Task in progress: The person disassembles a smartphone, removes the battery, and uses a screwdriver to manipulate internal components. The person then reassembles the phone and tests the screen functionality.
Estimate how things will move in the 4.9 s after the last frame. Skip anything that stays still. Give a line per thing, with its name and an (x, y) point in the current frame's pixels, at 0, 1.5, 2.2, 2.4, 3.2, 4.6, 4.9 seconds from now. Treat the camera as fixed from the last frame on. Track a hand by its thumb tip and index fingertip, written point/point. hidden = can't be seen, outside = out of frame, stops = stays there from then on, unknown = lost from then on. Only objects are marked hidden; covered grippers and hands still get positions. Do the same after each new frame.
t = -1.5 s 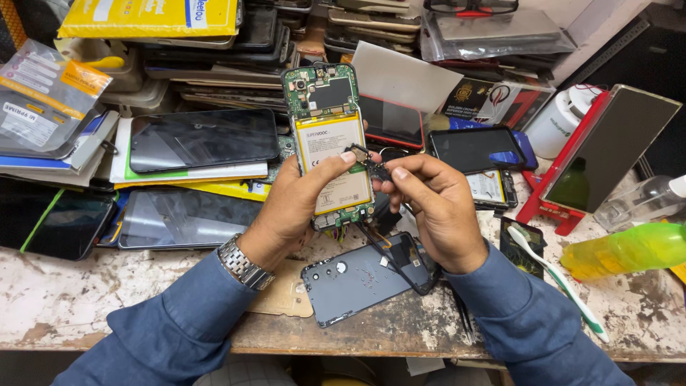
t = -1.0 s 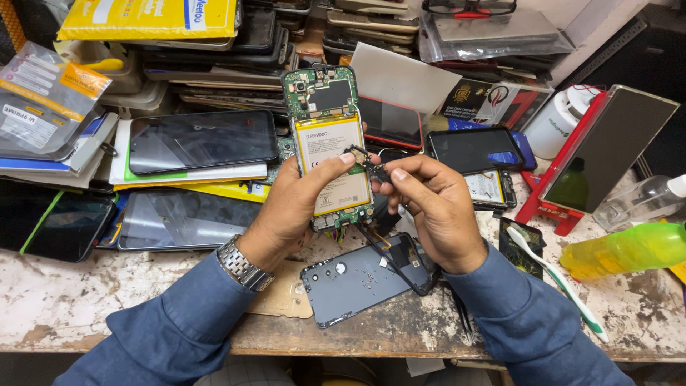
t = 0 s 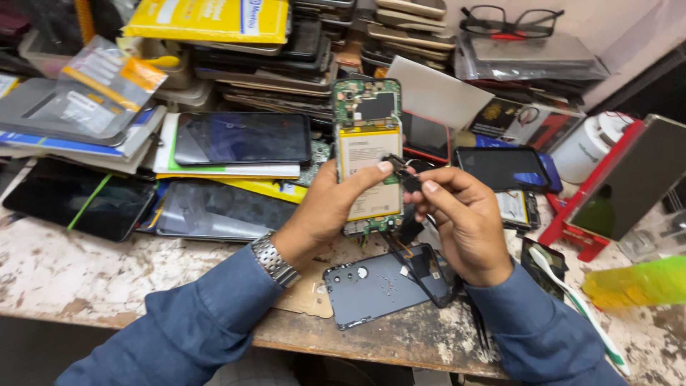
opened smartphone with exposed battery: (370, 157) (363, 152) (360, 154) (362, 154) (365, 157) (372, 122) (369, 138)
left hand: (384, 168)/(397, 152) (344, 130)/(393, 148) (343, 136)/(390, 148) (366, 153)/(393, 155) (375, 165)/(392, 162) (369, 179)/(368, 148) (386, 200)/(390, 176)
right hand: (433, 187)/(422, 180) (434, 183)/(426, 175) (428, 189)/(423, 179) (430, 190)/(428, 178) (428, 191)/(431, 174) (207, 198)/(164, 137) (176, 183)/(146, 108)

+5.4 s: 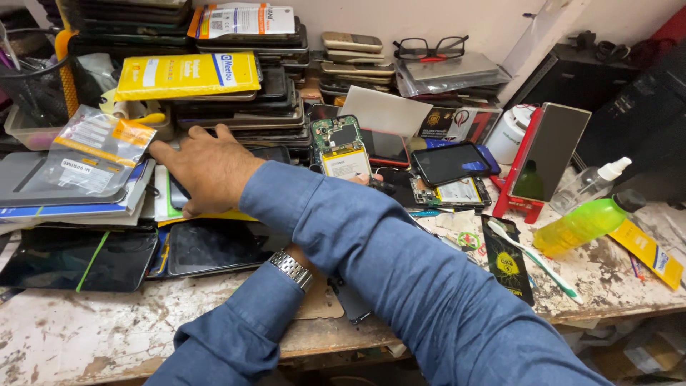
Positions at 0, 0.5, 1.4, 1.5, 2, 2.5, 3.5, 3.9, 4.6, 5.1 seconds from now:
opened smartphone with exposed battery: (344, 160) (298, 138) (316, 149) (315, 150) (319, 151) (319, 152) (311, 154) stops
small black speaker module: hidden (326, 143) (342, 133) (343, 133) (352, 131) (510, 70) hidden hidden hidden hidden
left hand: (355, 206)/(357, 193) (317, 147)/(325, 135) (324, 147)/(340, 140) (324, 146)/(342, 142) (324, 146)/(345, 138) (325, 143)/(338, 129) (279, 144)/(330, 130) stops
right hand: (191, 220)/(151, 150) (325, 168)/(323, 155) (360, 140)/(355, 126) (361, 141)/(356, 124) (368, 135)/(361, 125) (522, 53)/(545, 54) (502, 67)/(484, 68) (502, 71)/(478, 82) (496, 69)/(472, 94) (489, 71)/(467, 101)

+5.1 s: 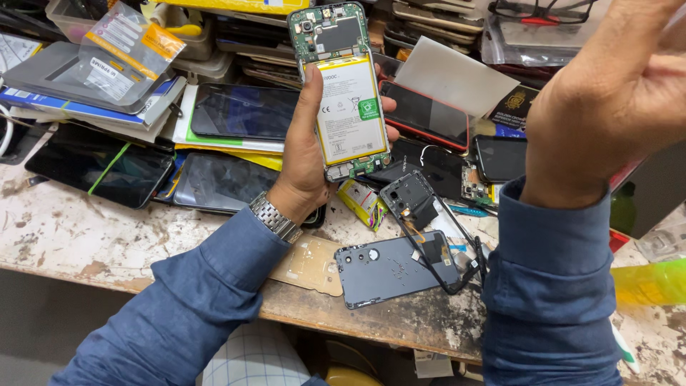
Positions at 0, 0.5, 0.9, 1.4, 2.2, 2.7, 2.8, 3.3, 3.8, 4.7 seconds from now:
opened smartphone with exposed battery: (343, 92) (344, 90) (355, 98) (349, 97) (364, 104) (382, 113) (385, 117) (387, 128) (391, 126) (380, 130)
small black speaker module: hidden hidden hidden hidden (397, 175) (410, 155) hidden hidden hidden (414, 158)
left hand: (306, 71)/(378, 71) (307, 70)/(377, 68) (326, 76)/(389, 86) (323, 77)/(383, 88) (337, 89)/(394, 102) (397, 138)/(412, 119) (401, 146)/(414, 125) (400, 152)/(415, 136) (401, 148)/(411, 140) (397, 156)/(408, 125)
right hand: (651, 1)/(587, 56) (625, 2)/(580, 31) outside (579, 84)/(586, 52) (407, 169)/(408, 166) (417, 153)/(421, 156) (412, 155)/(419, 157) (416, 152)/(416, 154) (381, 169)/(378, 154) (422, 164)/(426, 143)

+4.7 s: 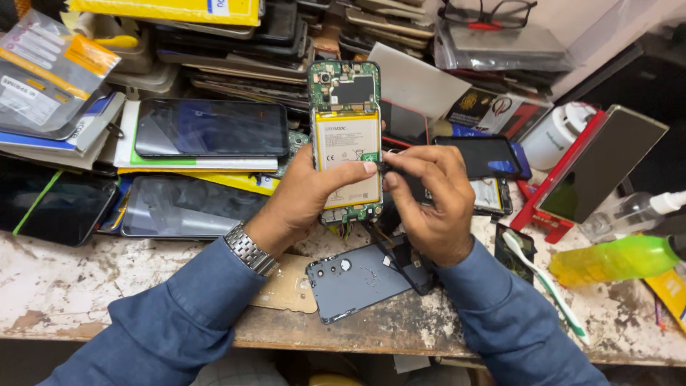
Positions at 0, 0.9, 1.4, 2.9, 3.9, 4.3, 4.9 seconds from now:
opened smartphone with exposed battery: (347, 143) (328, 132) (327, 133) (312, 127) (316, 126) (317, 127) (337, 136)
small black speaker module: (384, 169) (400, 153) (396, 155) (389, 169) (382, 175) (371, 183) (336, 214)
left hand: (367, 169)/(374, 136) (320, 119)/(359, 115) (308, 125)/(353, 123) (253, 109)/(338, 101) (256, 106)/(344, 98) (258, 105)/(345, 98) (287, 117)/(364, 118)
right hand: (391, 174)/(394, 155) (404, 173)/(409, 152) (369, 195)/(380, 173) (395, 176)/(400, 147) (387, 186)/(400, 167) (384, 192)/(387, 173) (355, 216)/(350, 197)

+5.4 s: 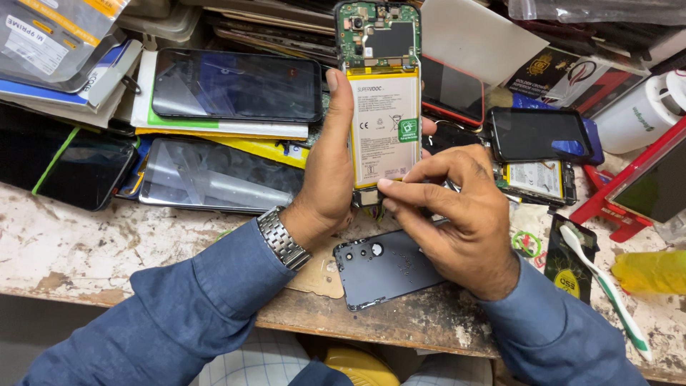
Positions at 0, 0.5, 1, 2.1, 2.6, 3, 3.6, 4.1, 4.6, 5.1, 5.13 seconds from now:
opened smartphone with exposed battery: (383, 103) (380, 97) (382, 83) (384, 87) (382, 91) (376, 96) (379, 89) (385, 83) (388, 96) stops
small black speaker module: (370, 197) (369, 191) (375, 169) (375, 171) (379, 180) (372, 178) (376, 170) (379, 167) (382, 178) stops
black phone midframe: (447, 230) (447, 230) (447, 230) (447, 230) (447, 230) (447, 230) (447, 230) (455, 226) (453, 223) (474, 206) (476, 204)
left hand: (326, 78)/(416, 86) (322, 71)/(409, 81) (319, 38)/(418, 57) (324, 39)/(418, 61) (357, 68)/(416, 76) (363, 67)/(406, 71) (316, 53)/(407, 65) (317, 49)/(418, 61) (323, 55)/(422, 72) stops
right hand: (390, 205)/(385, 182) (394, 203)/(385, 183) (403, 202)/(394, 170) (405, 190)/(392, 166) (413, 196)/(399, 170) (475, 169)/(502, 141) (458, 263)/(484, 214) (426, 247)/(437, 215) (431, 240)/(434, 215) (457, 226)/(459, 202) (458, 224)/(460, 200)

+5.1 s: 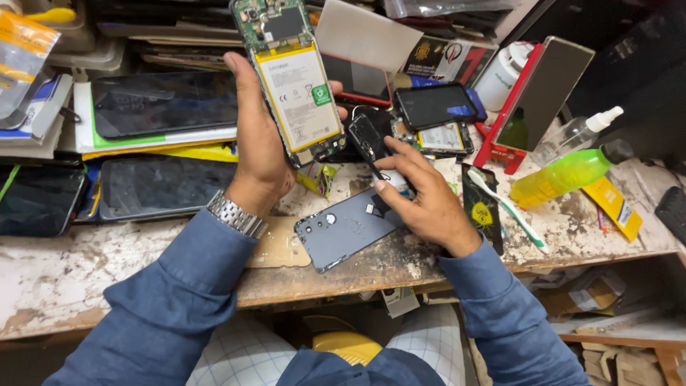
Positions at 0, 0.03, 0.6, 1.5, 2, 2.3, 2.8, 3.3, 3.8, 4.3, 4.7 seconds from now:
opened smartphone with exposed battery: (292, 80) (291, 81) (313, 96) (364, 138) (364, 136) (366, 137) (368, 136) (367, 133) (362, 132) (365, 112) (356, 113)
small black speaker module: (307, 155) (307, 155) (323, 167) hidden hidden hidden hidden hidden hidden hidden hidden
black phone midframe: (382, 159) (383, 156) (405, 137) (407, 100) (390, 106) (386, 107) (385, 109) (381, 111) (377, 111) (383, 101) (373, 101)
left hand: (219, 54)/(316, 58) (220, 55)/(316, 58) (271, 72)/(333, 71) (342, 112)/(376, 93) (347, 116)/(375, 95) (354, 121)/(378, 95) (356, 125)/(376, 95) (356, 126)/(370, 92) (349, 129)/(365, 96) (330, 103)/(368, 84) (313, 96)/(359, 84)
right hand: (380, 187)/(377, 167) (381, 186)/(378, 166) (407, 145)/(392, 126) (385, 138)/(377, 101) (381, 148)/(370, 111) (390, 140)/(380, 112) (388, 140)/(378, 112) (386, 143)/(375, 114) (372, 144)/(370, 114) (350, 153)/(396, 96) (338, 156)/(388, 98)

